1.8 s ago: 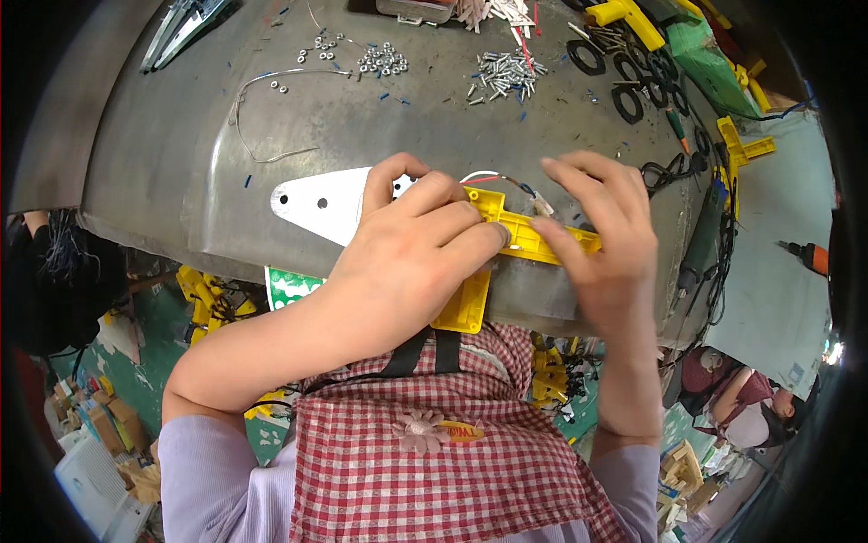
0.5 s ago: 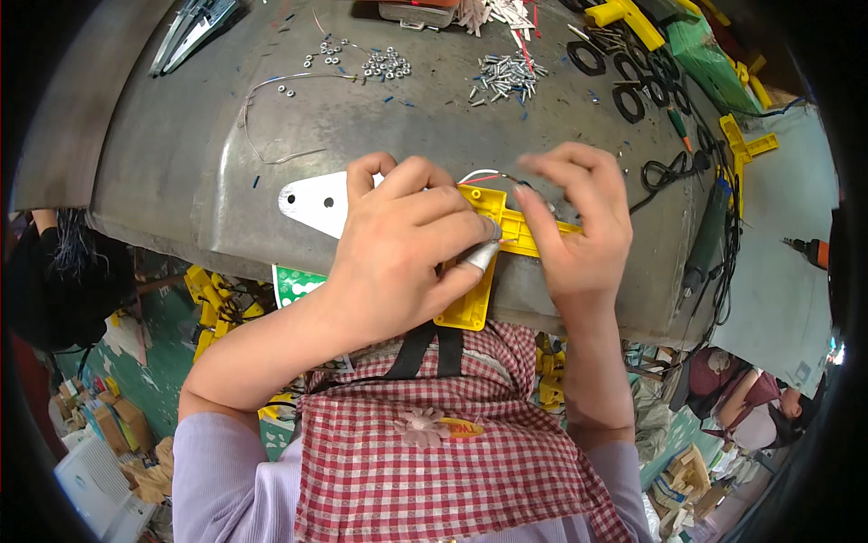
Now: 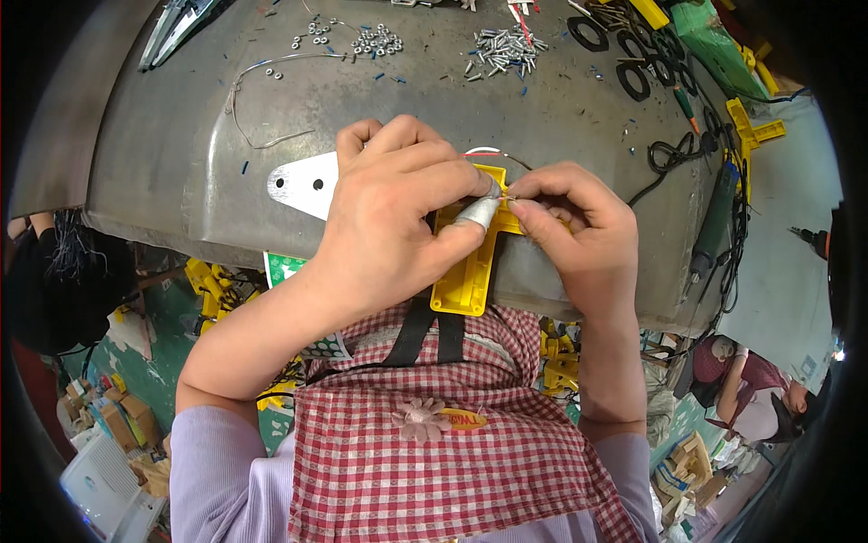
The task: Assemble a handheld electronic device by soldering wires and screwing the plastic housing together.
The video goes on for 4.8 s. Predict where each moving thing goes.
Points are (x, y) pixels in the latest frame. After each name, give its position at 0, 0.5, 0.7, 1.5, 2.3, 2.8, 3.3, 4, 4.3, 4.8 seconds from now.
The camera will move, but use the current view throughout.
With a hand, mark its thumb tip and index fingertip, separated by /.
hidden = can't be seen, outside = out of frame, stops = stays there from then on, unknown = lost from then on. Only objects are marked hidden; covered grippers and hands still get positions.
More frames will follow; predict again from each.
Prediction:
black and yellow soldering iron: hidden hidden hidden hidden hidden outside (659, 38) (607, 52) stops
strand of solder wire: (235, 91) (235, 91) (235, 91) (235, 91) (235, 91) (362, 118) (472, 139) (477, 144) (484, 141) (489, 146)
left hand: (463, 216)/(466, 191) (470, 218)/(493, 157) (472, 222)/(502, 167) (482, 189)/(487, 95) (309, 157)/(327, 105) (326, 154)/(331, 108) (430, 149)/(430, 120) (435, 157)/(451, 125) stops
right hand: (517, 205)/(520, 190) (517, 211)/(524, 205) (515, 211)/(518, 198) (523, 188)/(523, 171) (540, 194)/(545, 174) outside (714, 2)/outside (652, 7)/(626, 5) (654, 2)/outside (659, 5)/(635, 3)

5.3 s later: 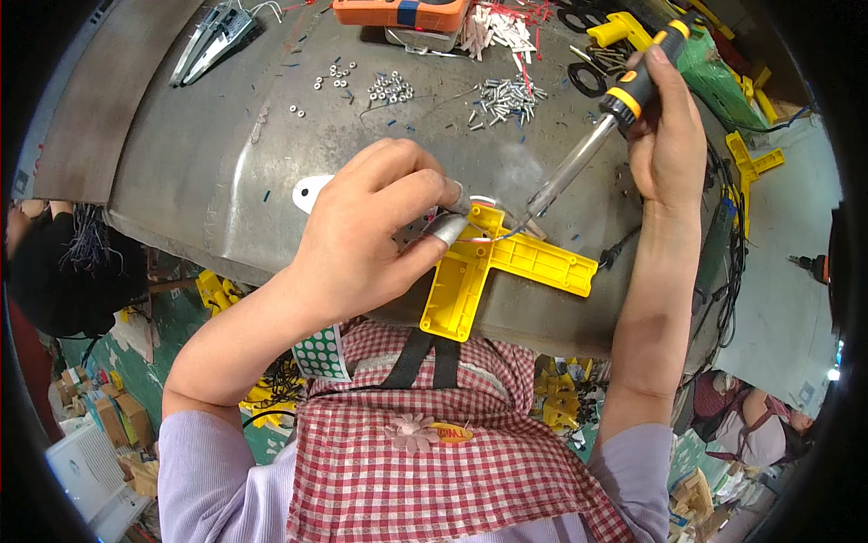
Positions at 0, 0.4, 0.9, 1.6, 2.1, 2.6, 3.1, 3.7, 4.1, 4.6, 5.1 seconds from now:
black and yellow soldering iron: (618, 109) (586, 114) (616, 109) outside hidden hidden hidden hidden hidden hidden hidden
strand of solder wire: (464, 223) (470, 227) (464, 210) (322, 118) stops
black power cord with plug: (617, 248) (617, 248) (617, 248) (617, 248) (670, 202) (657, 197) (650, 188) (653, 190) (648, 191) (654, 186) (659, 188)
left hand: (434, 219)/(437, 195) (449, 227)/(457, 206) (431, 207)/(432, 188) (400, 280)/(435, 186) (501, 248)/(524, 221) (452, 227)/(454, 209) (455, 223)/(468, 186) (464, 255)/(455, 235) (448, 258)/(440, 245) (441, 259)/(448, 242) (436, 257)/(433, 248)
right hand: (656, 53)/(632, 53) (631, 52)/(606, 58) (657, 55)/(633, 56) (565, 1)/outside (575, 252)/(575, 253) (511, 231)/(510, 216) (509, 219)/(511, 208) (510, 249)/(499, 222) (502, 247)/(504, 229) (503, 232)/(509, 219) (501, 197)/(512, 178)

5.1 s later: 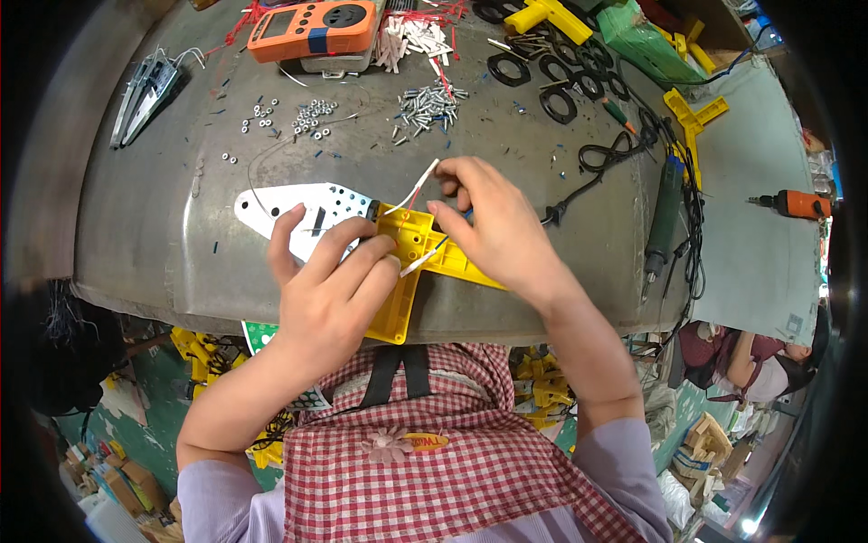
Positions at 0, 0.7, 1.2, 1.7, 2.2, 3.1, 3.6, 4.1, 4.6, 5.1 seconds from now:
yellow housing with metal heating plate: (393, 242) (391, 245) (390, 238) (371, 235) (384, 247) (388, 252) (384, 266) (396, 240) (410, 237) (403, 233)
small green and orange screwdriver: (617, 114) (603, 109) (570, 239) (467, 232) (531, 80) stops
black power cord with plug: (594, 162) (558, 234) (558, 234) (558, 234) (558, 234) (601, 238) (591, 246) (618, 217) (597, 220) (597, 220)
left hand: (382, 276)/(378, 268) (405, 253)/(426, 217) (394, 301)/(416, 268) (448, 232)/(459, 171) (326, 289)/(350, 183) (423, 262)/(408, 161) (391, 303)/(421, 227) (428, 296)/(459, 253) (432, 316)/(441, 272) (416, 343)/(432, 285)
right hand: (435, 204)/(444, 183) (586, 110)/(577, 86) (608, 199)/(547, 269) (428, 167)/(437, 224) (578, 156)/(585, 87) (583, 269)/(587, 245) (528, 283)/(531, 264) (547, 254)/(555, 232) (467, 248)/(462, 230) (451, 250)/(428, 229)

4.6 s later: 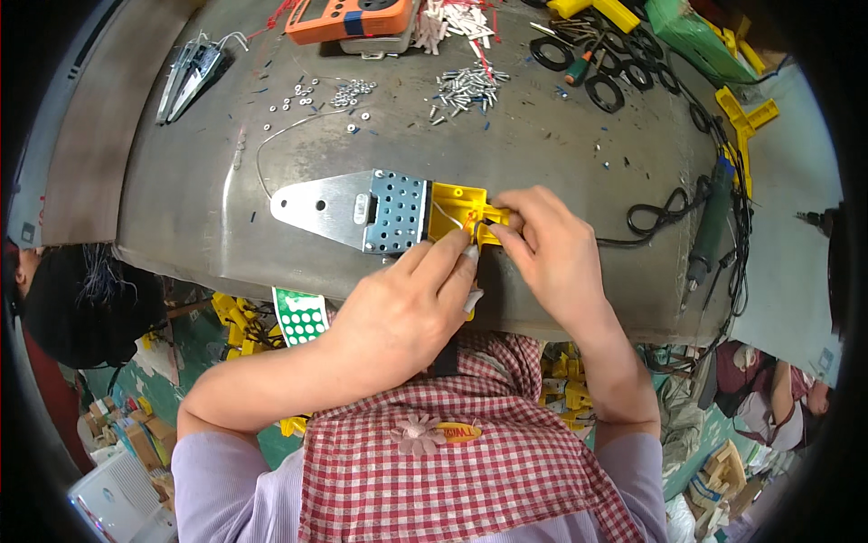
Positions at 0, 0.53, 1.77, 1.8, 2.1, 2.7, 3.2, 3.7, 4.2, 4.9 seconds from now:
yellow housing with metal heating plate: (441, 217) (436, 214) (435, 215) (435, 215) (435, 215) (435, 215) (420, 218) (393, 216) stops
yellow plastic housing cover: (738, 124) (738, 124) (665, 139) (656, 154) (638, 166) (638, 292) (465, 231) (449, 222) stops
small silver screw: hidden hidden hidden hidden hidden hidden hidden hidden (461, 96) (431, 204)
left hand: (459, 299)/(471, 256) (441, 326)/(462, 269) (412, 328)/(425, 277) (414, 328)/(428, 276) (423, 328)/(433, 279) (432, 332)/(445, 280) (444, 258)/(434, 164) (446, 237)/(443, 163) (436, 124)/(447, 107) (425, 226)/(423, 195)
right hand: (502, 235)/(497, 215) (486, 235)/(465, 212) (704, 157)/(718, 119) (689, 169)/(699, 125) (670, 168)/(665, 126) (581, 274)/(590, 231) (519, 259)/(524, 208) (488, 177)/(493, 152) (519, 109)/(517, 96) (477, 110)/(471, 101)

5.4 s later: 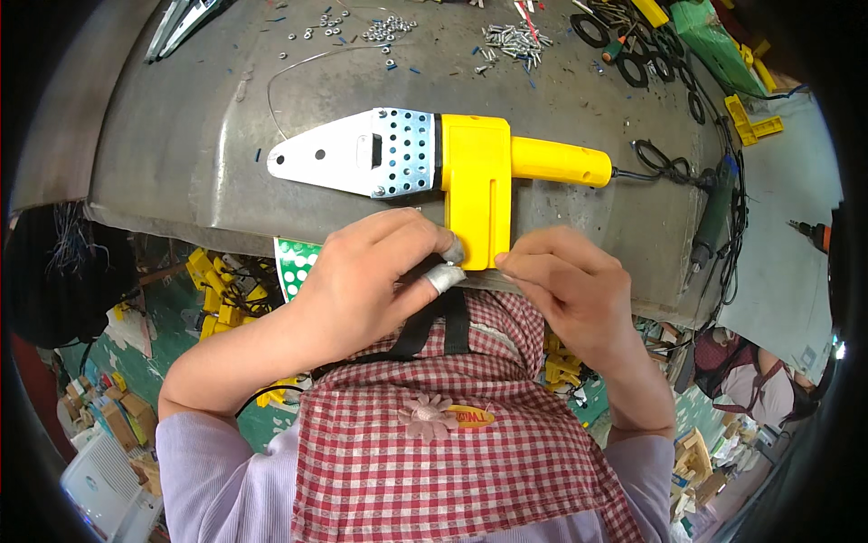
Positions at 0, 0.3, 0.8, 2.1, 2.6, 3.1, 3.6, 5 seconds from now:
yellow housing with metal heating plate: (442, 156) (442, 156) (444, 159) (457, 164) (447, 166) (449, 164) (469, 147) (461, 156)
yellow plastic housing cover: (491, 174) (491, 174) (491, 178) (493, 187) (487, 189) (487, 195) (521, 179) (482, 188)
left hand: (440, 282)/(444, 254) (441, 287)/(458, 259) (485, 197)/(434, 58) (575, 152)/(592, 125) (560, 156)/(582, 130) (572, 185)/(593, 156) (597, 110)/(652, 105) (501, 160)/(554, 137)
right hand: (518, 278)/(514, 258) (509, 120)/(499, 93) (487, 116)/(484, 100) (574, 214)/(584, 189) (614, 136)/(611, 121) (611, 13)/(604, 13) (637, 80)/(609, 17) (492, 221)/(499, 189)

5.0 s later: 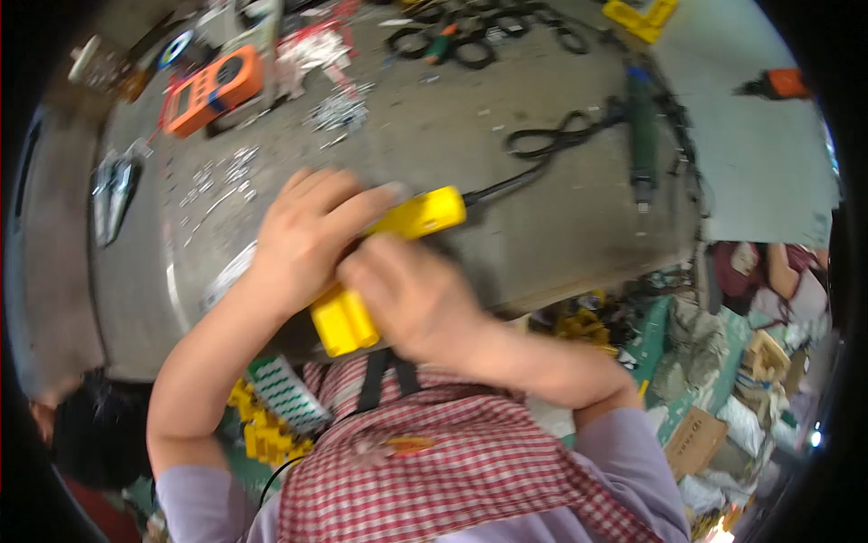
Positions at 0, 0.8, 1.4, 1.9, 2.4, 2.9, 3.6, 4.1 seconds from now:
yellow plastic housing cover: (359, 265) (357, 269) (362, 278) (355, 288) (353, 294) (362, 289) (374, 282) (378, 273)
dark green electric screwdriver: (642, 136) (694, 151) (583, 116) (620, 133) (641, 161) (631, 222) (587, 264) (582, 253)
left hand: (360, 235)/(389, 192) (384, 241)/(359, 215) (403, 259)/(415, 195) (415, 234)/(431, 211) (426, 265)/(441, 235) (424, 292)/(442, 240) (437, 282)/(429, 263) (413, 283)/(426, 238)
right hand: (369, 294)/(356, 268) (689, 150)/(671, 86) (555, 123)/(514, 91) (617, 117)/(618, 9) (653, 149)/(654, 41) (644, 242)/(663, 63) (437, 313)/(490, 110) (467, 355)/(506, 119)

